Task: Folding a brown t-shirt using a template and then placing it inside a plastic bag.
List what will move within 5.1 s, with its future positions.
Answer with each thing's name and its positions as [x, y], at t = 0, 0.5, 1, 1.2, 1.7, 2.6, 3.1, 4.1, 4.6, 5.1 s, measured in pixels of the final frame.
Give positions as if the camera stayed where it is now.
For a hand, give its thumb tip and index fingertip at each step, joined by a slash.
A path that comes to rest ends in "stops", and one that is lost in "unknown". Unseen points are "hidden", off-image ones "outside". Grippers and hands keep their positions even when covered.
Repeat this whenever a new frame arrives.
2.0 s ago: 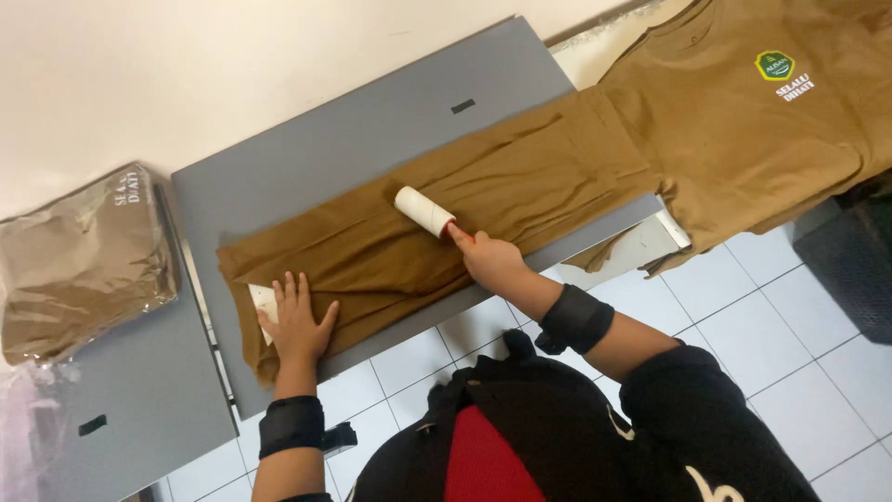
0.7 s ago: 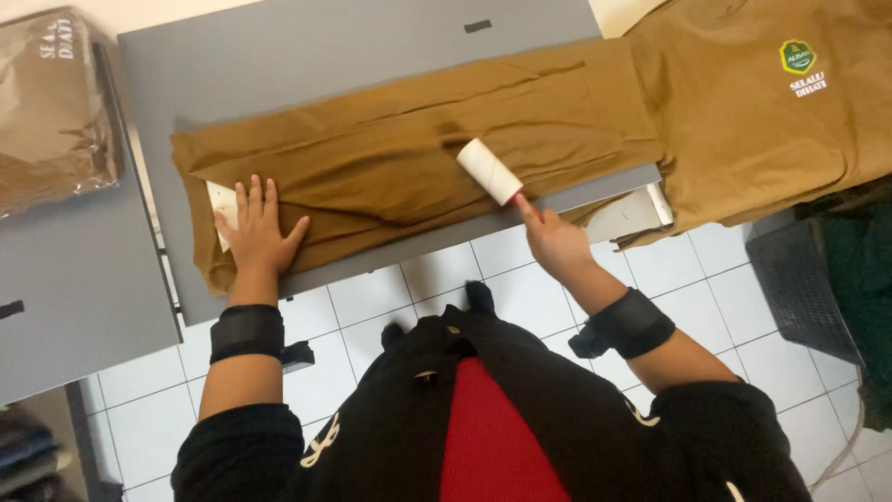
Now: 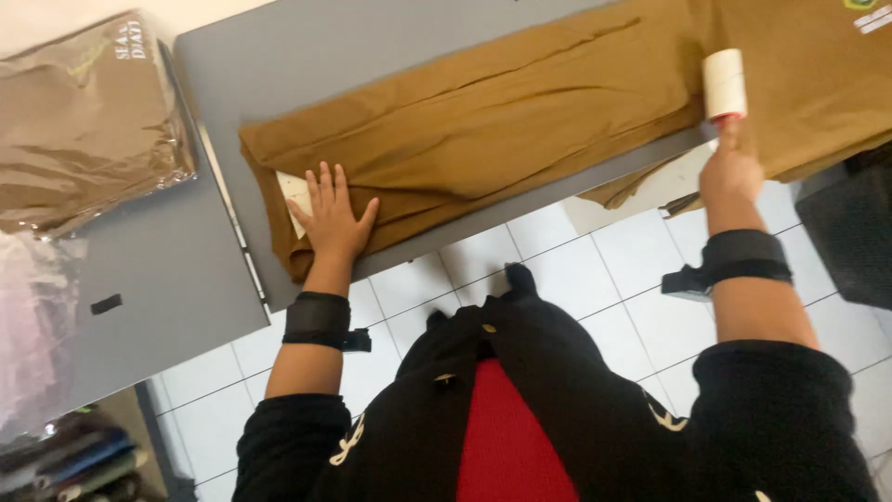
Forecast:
lint roller with red handle: [726, 102] [757, 15] outside outside outside outside stops
white cardboard folding template: [293, 194] [293, 194] [293, 194] [293, 194] [293, 194] [320, 218] [321, 213] [208, 263] [138, 288] [69, 313]
left hand: [375, 202]/[335, 165] [363, 229]/[324, 191] [363, 229]/[325, 190] [355, 224]/[320, 183] [350, 221]/[314, 184] [322, 220]/[295, 218] [308, 208]/[294, 216] [61, 320]/[49, 333] unknown
right hand: [716, 156]/[738, 110] [775, 32]/[787, 15] outside outside outside [700, 143]/[716, 116] [687, 136]/[701, 111] [699, 127]/[716, 106] [701, 130]/[721, 107] [681, 114]/[697, 96]

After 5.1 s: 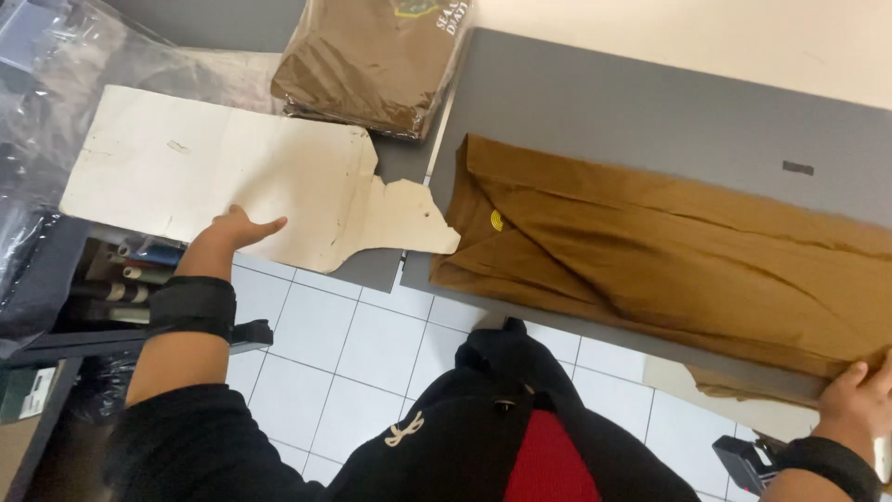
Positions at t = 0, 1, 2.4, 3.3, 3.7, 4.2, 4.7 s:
brown t-shirt: [669, 258] [671, 260] [714, 278] [634, 303] [629, 303] [559, 250] [571, 266]
white cardboard folding template: [251, 181] [292, 245] stops
left hand: [283, 223]/[237, 212] [465, 288]/[432, 249] [619, 362]/[624, 310] [663, 414]/[697, 391] [674, 424]/[697, 393] [617, 362]/[590, 332] [619, 371]/[594, 337]
right hand: [863, 365]/outside [863, 370]/[882, 339] outside [862, 394]/[830, 393] [850, 294]/[815, 320] [655, 230]/[674, 224] [723, 265]/[732, 263]

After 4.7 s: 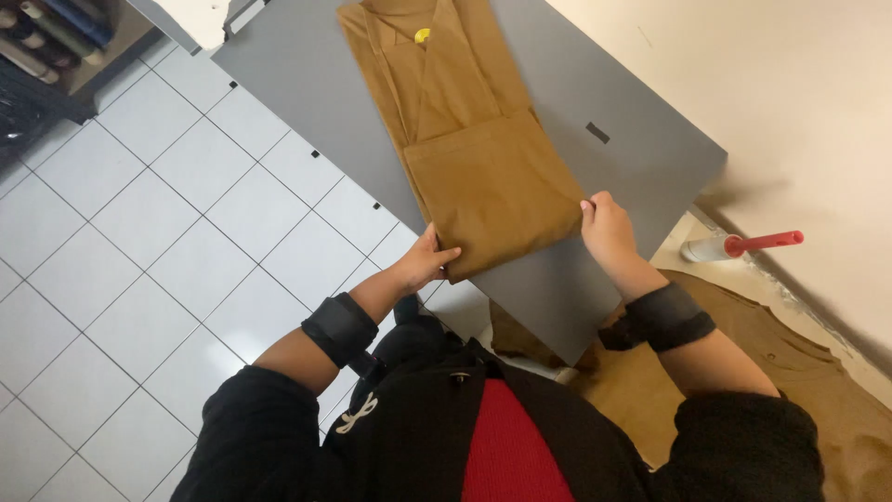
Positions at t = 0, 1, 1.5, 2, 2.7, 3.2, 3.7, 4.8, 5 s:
brown t-shirt: [463, 139] [487, 145] [475, 160] [486, 186] [542, 194] [547, 201] [539, 180] [484, 201] [479, 208]
left hand: [459, 248]/[454, 218] [433, 176]/[417, 156] [421, 304]/[466, 260] [429, 305]/[466, 294] [489, 131]/[481, 118] [488, 159]/[486, 119] [481, 158]/[478, 158] [416, 235]/[413, 241] [414, 244]/[396, 232]
right hand: [585, 202]/[592, 207] [561, 169]/[562, 155] [571, 301]/[554, 242] [596, 305]/[573, 292] [612, 156]/[625, 152] [636, 160]/[641, 158] [624, 140]/[634, 136] [556, 270]/[571, 276] [534, 280]/[556, 247]

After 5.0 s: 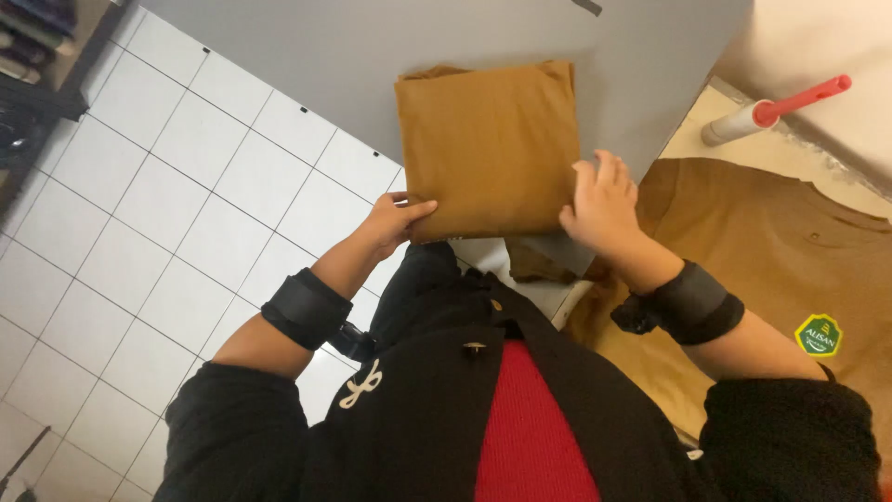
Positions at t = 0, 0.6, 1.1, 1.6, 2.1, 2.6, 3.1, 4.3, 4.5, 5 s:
brown t-shirt: [489, 151] [494, 133] [598, 36] [568, 126] [551, 139] [554, 150] [549, 168] [562, 172] [560, 174] [574, 122]
left hand: [430, 203]/[409, 197] [437, 147]/[451, 133] [432, 127]/[431, 116] [446, 170]/[451, 166] [451, 170]/[442, 159] [464, 167]/[454, 158] [457, 177]/[450, 174] [459, 196]/[457, 170] [458, 196]/[459, 160] [491, 114]/[495, 116]
right hand: [562, 213]/[578, 174] [505, 145]/[512, 97] [670, 58]/[652, 29] [641, 202]/[697, 204] [580, 244]/[579, 248] [648, 161]/[646, 168] [654, 152]/[654, 161] [599, 258]/[600, 259] [585, 262]/[579, 260] [618, 191]/[612, 191]

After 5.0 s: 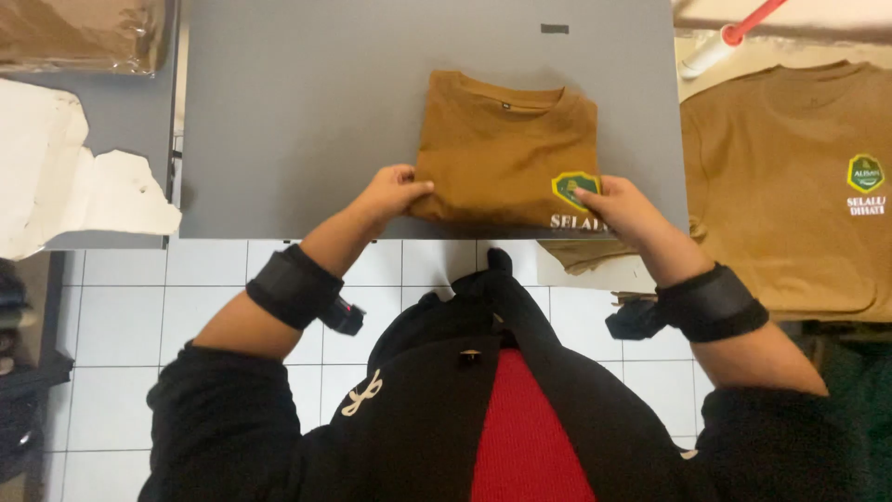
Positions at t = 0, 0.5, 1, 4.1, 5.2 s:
brown t-shirt: [507, 153] [482, 41] [500, 111] [499, 144] [499, 144]
clear plastic bag: hidden hidden hidden outside [337, 212]
left hand: [431, 184]/[436, 181] [395, 105]/[382, 86] [432, 205]/[439, 166] outside [197, 216]/[187, 210]
right hand: [576, 193]/[571, 193] [567, 96]/[563, 85] [532, 199]/[531, 158] unknown

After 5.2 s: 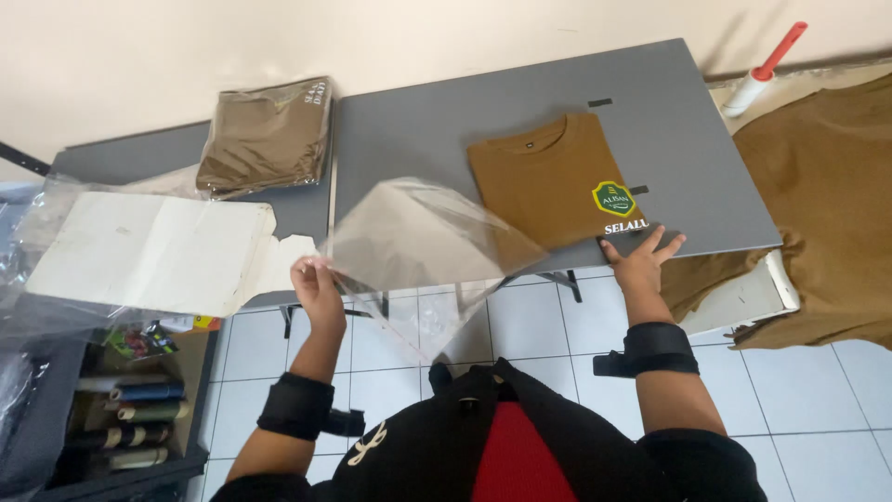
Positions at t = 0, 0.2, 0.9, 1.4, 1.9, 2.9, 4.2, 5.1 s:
clear plastic bag: [425, 258] [428, 266] [356, 245] [475, 201] [495, 255] [442, 219] [459, 192] [429, 198]
left hand: [319, 262]/[313, 258] [332, 304]/[327, 303] [292, 204]/[289, 200] [550, 271]/[554, 271] [555, 240]/[558, 238] [458, 240]/[455, 199] [406, 259]/[410, 231] [445, 273]/[437, 232]
right hand: [600, 246]/[668, 225] [603, 245]/[672, 223] [611, 234]/[674, 219] [619, 249]/[685, 233] [621, 257]/[686, 238] [542, 227]/[540, 231] [498, 252]/[519, 235] [464, 264]/[461, 205]

